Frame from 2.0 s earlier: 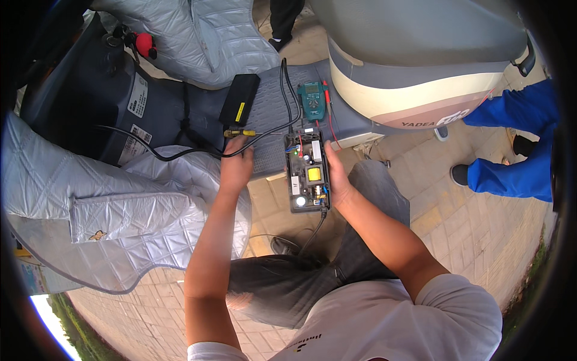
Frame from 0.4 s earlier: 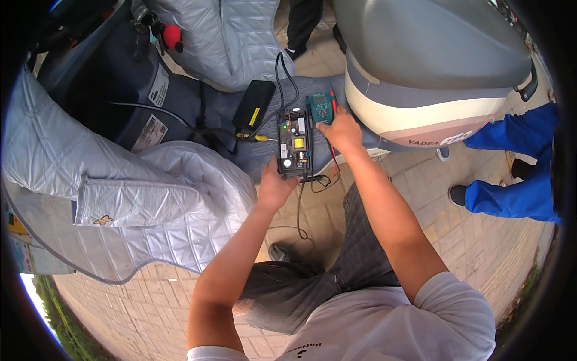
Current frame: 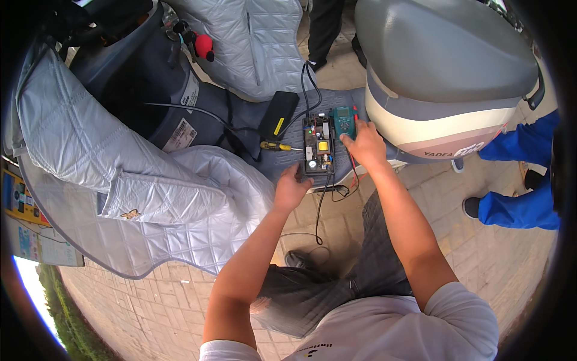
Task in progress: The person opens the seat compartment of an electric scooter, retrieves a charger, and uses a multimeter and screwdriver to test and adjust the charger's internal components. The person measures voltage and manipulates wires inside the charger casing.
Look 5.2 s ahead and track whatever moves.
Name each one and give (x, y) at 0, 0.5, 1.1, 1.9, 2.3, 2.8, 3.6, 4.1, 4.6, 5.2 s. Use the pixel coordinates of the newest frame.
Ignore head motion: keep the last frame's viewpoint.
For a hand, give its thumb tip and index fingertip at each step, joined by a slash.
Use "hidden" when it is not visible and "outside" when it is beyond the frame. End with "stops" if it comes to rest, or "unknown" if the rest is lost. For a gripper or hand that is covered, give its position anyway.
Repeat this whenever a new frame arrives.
white power strip: hidden hidden hidden (198, 225) hidden hidden hidden hidden hidden (273, 253)
left hand: (311, 181)/(298, 163) (260, 189)/(253, 185) (161, 253)/(173, 231) (255, 240)/(256, 237) (279, 249)/(274, 242) (287, 254)/(277, 240) (284, 267)/(295, 268) (308, 264)/(313, 266) (256, 262)/(265, 259) (293, 246)/(289, 243)
right hand: (343, 137)/(359, 124) (299, 261)/(301, 250) (292, 232)/(290, 216) (304, 249)/(300, 235) (297, 254)/(292, 241) (295, 254)/(294, 241) (311, 246)/(304, 230) (279, 256)/(274, 238) (299, 260)/(295, 257) (353, 278)/(355, 278)

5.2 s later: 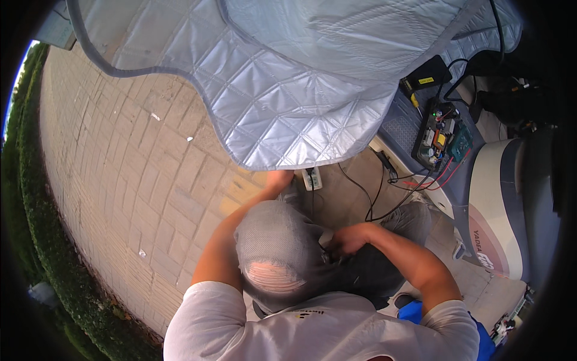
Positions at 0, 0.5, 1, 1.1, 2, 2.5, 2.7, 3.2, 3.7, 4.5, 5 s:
teal multimeter: (461, 143) (461, 143) (461, 143) (461, 143) (463, 177) (433, 224) (428, 219) (430, 226) (423, 245) (409, 224) (442, 241)
red test probe: hidden (466, 154) (466, 154) (466, 154) (482, 190) (448, 236) (455, 227) (471, 223) (470, 222) (452, 228) (462, 220)
black test probe: hidden (453, 135) (453, 135) (453, 135) (455, 161) (423, 207) (418, 202) (420, 207) (453, 204) (437, 216) (460, 205)
white power strip: (311, 177) (324, 184) (339, 178) stops
left hand: (297, 172)/(294, 165) (308, 180)/(305, 178) (283, 164)/(280, 153) (270, 156)/(268, 146) (440, 194)/(427, 171) (423, 247)/(431, 217) (416, 245)/(422, 209) (416, 250)/(420, 210) (399, 266)/(422, 212) (399, 150)/(410, 229) (449, 213)/(404, 244)
right hand: (335, 258)/(331, 256) (331, 232)/(332, 218) (422, 194)/(424, 189) (443, 179)/(447, 177) (453, 187)/(452, 179) (456, 216)/(444, 212) (463, 214)/(452, 213) (463, 204)/(453, 198) (473, 203)/(464, 201) (443, 213)/(445, 198) (460, 211)/(457, 207)

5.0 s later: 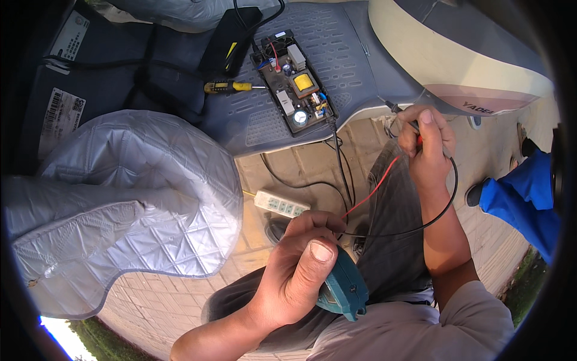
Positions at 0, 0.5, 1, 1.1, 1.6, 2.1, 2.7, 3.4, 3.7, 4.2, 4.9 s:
teal multimeter: (341, 282) (334, 244) (324, 258) (324, 257) (307, 208) (306, 203) (302, 196) (295, 214) (306, 223) (294, 234) (306, 229)
red test probe: (419, 141) (335, 67) (317, 70) (316, 69) (315, 70) (312, 72) (337, 71) (355, 112) (344, 136) (282, 127) (342, 202)
black test probe: (403, 117) (313, 70) (303, 75) (303, 73) (302, 75) (302, 75) (319, 76) (277, 138) (289, 166) (316, 139) (312, 192)
left hand: (318, 241)/(343, 264) (352, 220)/(313, 175) (352, 245)/(318, 188) (353, 246)/(320, 189) (321, 182)/(277, 141) (318, 173)/(275, 139) (288, 143)/(290, 148) (293, 145)/(296, 147) (309, 158)/(314, 138) (299, 160)/(304, 154) (310, 184)/(303, 173)
right hand: (411, 122)/(404, 120) (305, 73)/(305, 62) (293, 78)/(296, 67) (293, 77)/(295, 67) (294, 76)/(296, 68) (291, 77)/(292, 68) (310, 82)/(308, 72) (334, 106)/(303, 74) (331, 66)/(286, 63) (304, 143)/(282, 103) (309, 195)/(301, 170)

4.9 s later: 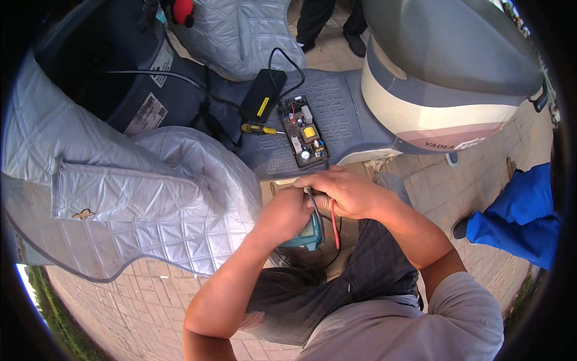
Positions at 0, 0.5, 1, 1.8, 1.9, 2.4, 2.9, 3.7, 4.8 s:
teal multimeter: (306, 230) (306, 227) (309, 218) (311, 223) (307, 226) (301, 225) (318, 230) (302, 211) (311, 207)
red test probe: (330, 203) (330, 175) (328, 168) (337, 161) (336, 166) (316, 152) (350, 161) (359, 114) (299, 105)
black test probe: (312, 195) (325, 158) (326, 162) (339, 168) (339, 172) (327, 155) (353, 167) (359, 121) (312, 100)
left hand: (310, 199)/(306, 193) (312, 184)/(314, 184) (307, 180)/(306, 171) (315, 181)/(316, 171) (317, 181)/(321, 184) (301, 173)/(308, 194) (324, 180)/(324, 200) (271, 163)/(303, 186) (291, 166)/(311, 179)
right hand: (310, 200)/(306, 185) (343, 138)/(320, 151) (332, 149)/(331, 158) (350, 147)/(341, 153) (350, 153)/(341, 157) (391, 135)/(386, 130) (358, 147)/(350, 152) (347, 119)/(352, 121) (298, 104)/(302, 101)

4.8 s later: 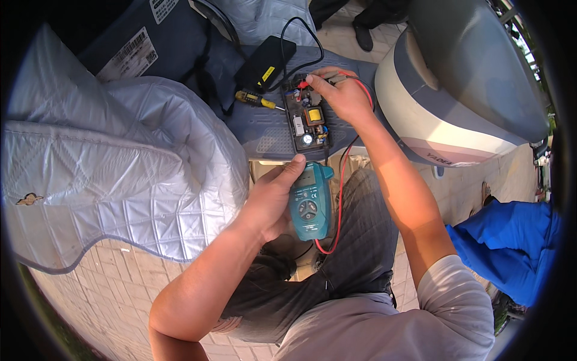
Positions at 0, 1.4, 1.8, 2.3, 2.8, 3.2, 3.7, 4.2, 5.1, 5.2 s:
teal multimeter: (309, 200) (285, 188) (292, 179) (298, 181) stops
red test probe: (309, 83) (317, 78) (305, 74) stops
black test probe: (325, 81) (334, 84) (312, 82) (311, 81) (309, 80) (310, 81) stops
left hand: (295, 150)/(311, 168) (269, 142)/(290, 156) (276, 148)/(288, 152) (286, 147)/(294, 154) (288, 147)/(293, 155) (288, 148)/(293, 155) (284, 154)/(295, 155) stops
right hand: (309, 81)/(312, 80) (318, 80)/(319, 77) (300, 77)/(305, 76) stops

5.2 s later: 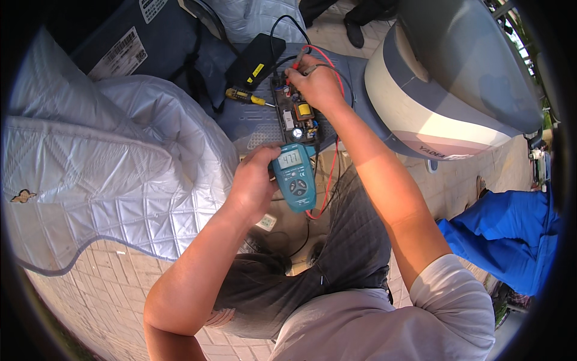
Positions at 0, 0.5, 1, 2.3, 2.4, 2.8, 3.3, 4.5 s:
left hand: (273, 148)/(288, 148) (276, 151)/(288, 148) (279, 149)/(290, 146) (281, 153)/(290, 149) stops

